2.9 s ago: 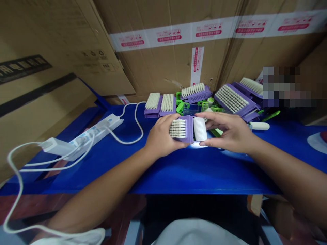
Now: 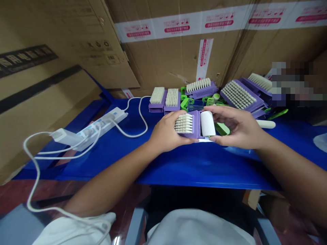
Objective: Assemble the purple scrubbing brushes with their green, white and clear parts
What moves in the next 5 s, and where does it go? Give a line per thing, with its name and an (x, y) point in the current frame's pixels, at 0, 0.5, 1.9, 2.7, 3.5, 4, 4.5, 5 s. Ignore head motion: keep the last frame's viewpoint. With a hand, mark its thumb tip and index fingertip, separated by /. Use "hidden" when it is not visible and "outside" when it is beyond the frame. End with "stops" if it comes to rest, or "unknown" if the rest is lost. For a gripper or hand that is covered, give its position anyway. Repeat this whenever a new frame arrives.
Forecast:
right hand: (208, 140)/(201, 111) (210, 144)/(204, 113) (209, 146)/(203, 114) (208, 146)/(203, 116) (206, 136)/(198, 114) (207, 135)/(200, 113) (206, 142)/(199, 112) (211, 128)/(203, 104)

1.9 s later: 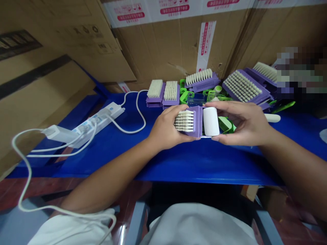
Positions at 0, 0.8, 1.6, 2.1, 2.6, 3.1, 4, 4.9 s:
purple scrubbing brush: (189, 122) (190, 123) (189, 122) (187, 121) (187, 120) (185, 116) (186, 113) (182, 110)
white ribbed roller: (211, 122) (212, 123) (210, 122) (207, 120) (208, 119) (206, 114) (205, 109) (200, 103)
left hand: (195, 139)/(189, 109) (196, 140)/(190, 110) (195, 138)/(189, 109) (194, 138)/(187, 109) (195, 137)/(187, 108) (195, 135)/(186, 105) (189, 129)/(183, 102) (195, 128)/(180, 101)
right hand: (210, 142)/(204, 107) (209, 141)/(205, 110) (207, 131)/(198, 107) (208, 130)/(200, 106) (207, 138)/(200, 105) (212, 123)/(204, 96) (226, 103)/(225, 103) unknown

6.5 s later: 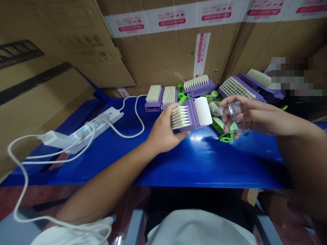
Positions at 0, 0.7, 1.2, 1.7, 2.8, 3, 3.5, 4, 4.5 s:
purple scrubbing brush: (185, 116) (190, 121) (190, 122) (191, 122) (192, 124) (191, 124) (192, 127) stops
white ribbed roller: (203, 112) (211, 118) (212, 118) (213, 119) (214, 121) (213, 122) (214, 124) stops
clear plastic cover: (232, 118) (224, 113) (219, 117) (215, 119) (211, 122) (210, 123) (211, 126) (214, 127) (216, 127)
left hand: (184, 131)/(181, 107) (188, 134)/(186, 111) stops
right hand: (229, 119)/(220, 107) (221, 114)/(221, 100) (219, 118)/(215, 106) (214, 123)/(213, 108) (209, 127)/(210, 111) (207, 128)/(209, 112) (201, 135)/(204, 111) (198, 132)/(202, 126) (198, 134)/(199, 127)

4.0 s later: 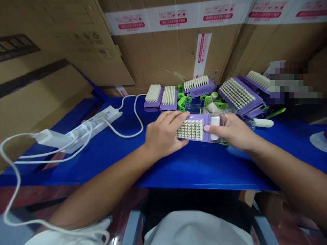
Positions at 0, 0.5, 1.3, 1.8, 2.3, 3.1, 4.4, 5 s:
purple scrubbing brush: (192, 129) (192, 129) (193, 131) (193, 131) (194, 131) (199, 115) (195, 101) (109, 57)
white ribbed roller: (215, 126) (215, 126) (215, 127) (216, 127) (216, 127) (231, 120) (198, 133) (125, 89)
clear plastic cover: (215, 128) (216, 128) (215, 129) (216, 130) (216, 130) (231, 124) (199, 135) (127, 91)
left hand: (183, 134)/(187, 114) (182, 134)/(188, 114) (184, 135)/(188, 115) (184, 134)/(189, 115) (184, 134)/(189, 114) (191, 132)/(175, 97) (198, 139)/(183, 96) (119, 81)/(112, 74)
right hand: (198, 133)/(201, 127) (198, 135)/(199, 128) (197, 136)/(199, 130) (198, 135)/(201, 130) (199, 140)/(200, 128) (216, 105)/(207, 114) (198, 135)/(201, 112) (219, 111)/(219, 98)

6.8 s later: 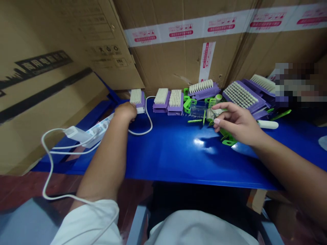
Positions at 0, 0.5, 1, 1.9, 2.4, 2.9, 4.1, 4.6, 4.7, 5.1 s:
green plate with metal spring: (204, 117) (204, 117) (204, 117) (206, 118) (206, 118) (207, 125) (219, 126) (219, 123) (219, 123) (217, 126)
green plate with metal spring: (195, 121) (195, 121) (195, 121) (195, 121) (198, 124) (202, 132) (204, 135) stops
left hand: (137, 106)/(137, 114) (153, 96)/(144, 94) (165, 105)/(151, 95) (166, 106)/(160, 98) (163, 110)/(155, 100) (160, 101)/(153, 97) (159, 100)/(153, 98) (156, 97)/(154, 97) (156, 97)/(154, 97) unknown
right hand: (209, 123)/(212, 111) (212, 118)/(209, 113) (206, 125)/(201, 112) (205, 130)/(199, 119) (207, 131)/(209, 128) (210, 130)/(202, 122) (207, 133)/(210, 128) (209, 135)/(211, 117) (208, 136)/(210, 118) (205, 138)/(209, 129)

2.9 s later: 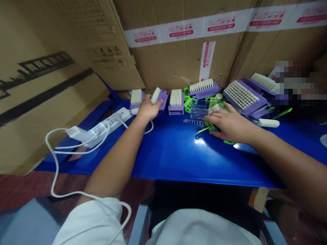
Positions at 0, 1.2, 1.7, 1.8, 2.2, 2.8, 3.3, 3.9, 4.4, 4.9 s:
purple scrubbing brush: (159, 99) (159, 99) (157, 98) (157, 98) (158, 94) (160, 87) (165, 89) (174, 96) (186, 103) (184, 102)
green plate with metal spring: (208, 124) (220, 124) (220, 121) (220, 121) (217, 124) (211, 123) (216, 115) (209, 117) (211, 117) hidden
right hand: (211, 130)/(203, 121) (208, 132)/(211, 127) (209, 133)/(211, 115) (209, 134)/(210, 117) (206, 137)/(210, 128) (207, 133)/(200, 117) (207, 127)/(210, 108) (202, 128)/(203, 111) (202, 129)/(212, 116) (205, 138)/(194, 113)

